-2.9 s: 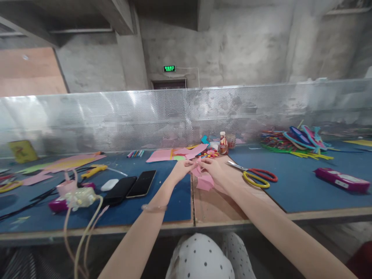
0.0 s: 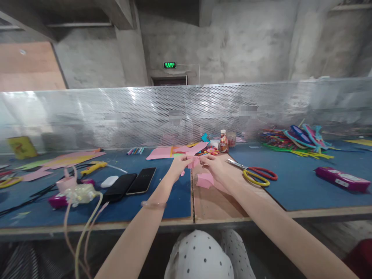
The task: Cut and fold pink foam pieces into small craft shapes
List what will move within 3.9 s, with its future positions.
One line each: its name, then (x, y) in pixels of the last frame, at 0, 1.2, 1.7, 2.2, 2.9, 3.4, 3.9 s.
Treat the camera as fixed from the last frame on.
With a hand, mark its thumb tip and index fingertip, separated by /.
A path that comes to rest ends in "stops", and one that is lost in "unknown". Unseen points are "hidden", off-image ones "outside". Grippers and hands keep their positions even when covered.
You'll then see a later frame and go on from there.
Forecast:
right hand: (200, 158)/(199, 158) (202, 158)/(200, 158) (203, 157)/(201, 158) (202, 156)/(202, 158) (195, 158)/(201, 168) (194, 161)/(203, 168) (192, 167)/(206, 172)

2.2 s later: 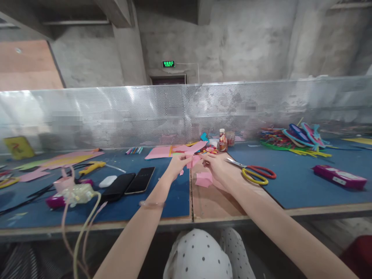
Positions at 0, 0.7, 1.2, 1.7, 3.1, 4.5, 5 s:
right hand: (201, 155)/(201, 157) (194, 157)/(200, 167) (193, 160)/(201, 167) (191, 166)/(205, 171) (197, 157)/(202, 168) (198, 155)/(199, 164) (197, 157)/(200, 165)

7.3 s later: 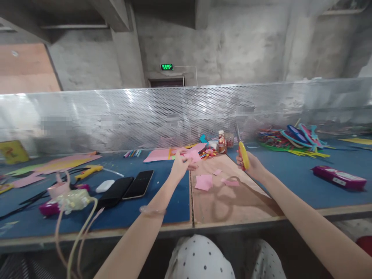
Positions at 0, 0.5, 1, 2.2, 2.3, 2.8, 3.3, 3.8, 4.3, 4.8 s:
scissors with red and yellow handles: (242, 150) (235, 158) (231, 164) stops
small folded pink foam piece: (193, 157) (195, 150) (203, 141) (212, 145) stops
left hand: (193, 158)/(188, 152) (193, 152)/(194, 146) (204, 146)/(203, 143) (211, 151)/(209, 145) stops
right hand: (239, 151)/(237, 154) (233, 162)/(229, 159) (224, 170)/(222, 165) (221, 170)/(221, 167) stops

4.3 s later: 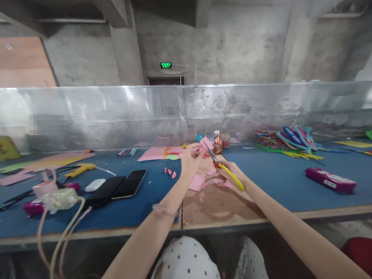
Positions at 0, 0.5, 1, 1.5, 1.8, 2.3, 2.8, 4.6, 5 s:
right hand: (216, 169)/(215, 169) (217, 169)/(215, 169) (217, 169)/(216, 170) (217, 169)/(216, 171) (218, 169)/(217, 171) (218, 169)/(217, 171) (219, 169)/(218, 172) (221, 169)/(220, 173) (220, 168)/(222, 172)

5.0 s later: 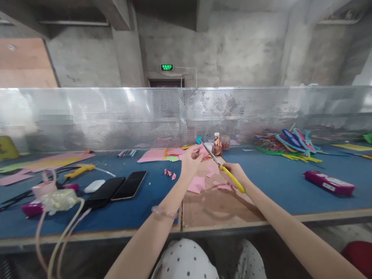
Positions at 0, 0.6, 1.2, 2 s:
scissors with red and yellow handles: (224, 169) (225, 162) (227, 162) (220, 169)
small folded pink foam piece: (203, 150) (198, 152) (196, 153) (197, 148)
left hand: (204, 153)/(203, 147) (199, 153)/(197, 147) (198, 152)/(193, 148) (196, 148)/(196, 142)
right hand: (220, 169)/(222, 174) (222, 162)/(227, 165) (223, 161)/(228, 156) (214, 169)/(215, 171)

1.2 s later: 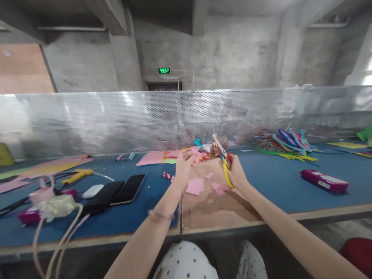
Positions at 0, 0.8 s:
scissors with red and yellow handles: (225, 163) (218, 170)
right hand: (221, 163)/(226, 157) (212, 170)/(213, 172)

